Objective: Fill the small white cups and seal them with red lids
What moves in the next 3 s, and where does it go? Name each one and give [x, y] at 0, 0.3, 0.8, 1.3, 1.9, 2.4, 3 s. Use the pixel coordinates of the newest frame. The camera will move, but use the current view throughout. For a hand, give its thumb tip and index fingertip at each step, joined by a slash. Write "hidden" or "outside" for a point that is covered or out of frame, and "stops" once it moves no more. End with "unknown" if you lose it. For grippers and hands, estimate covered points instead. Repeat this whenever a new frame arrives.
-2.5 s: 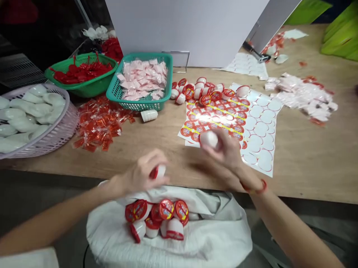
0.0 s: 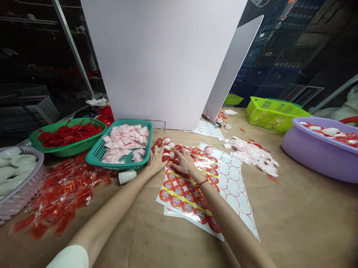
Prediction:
handful of red-lidded white cups: [177, 157] [175, 158] [171, 160] [177, 180] outside outside outside
handful of red-lidded white cups: [164, 154] [163, 155] [163, 159] [157, 179] [156, 181] [153, 184] [139, 204]
left hand: [167, 161]/[164, 148] [167, 161]/[164, 150] [168, 163]/[166, 154] [157, 182]/[163, 170] [155, 185]/[162, 174] [157, 188]/[162, 180] [140, 215]/[150, 196]
right hand: [169, 163]/[173, 151] [169, 164]/[171, 151] [169, 165]/[169, 154] [174, 184]/[174, 173] outside unknown

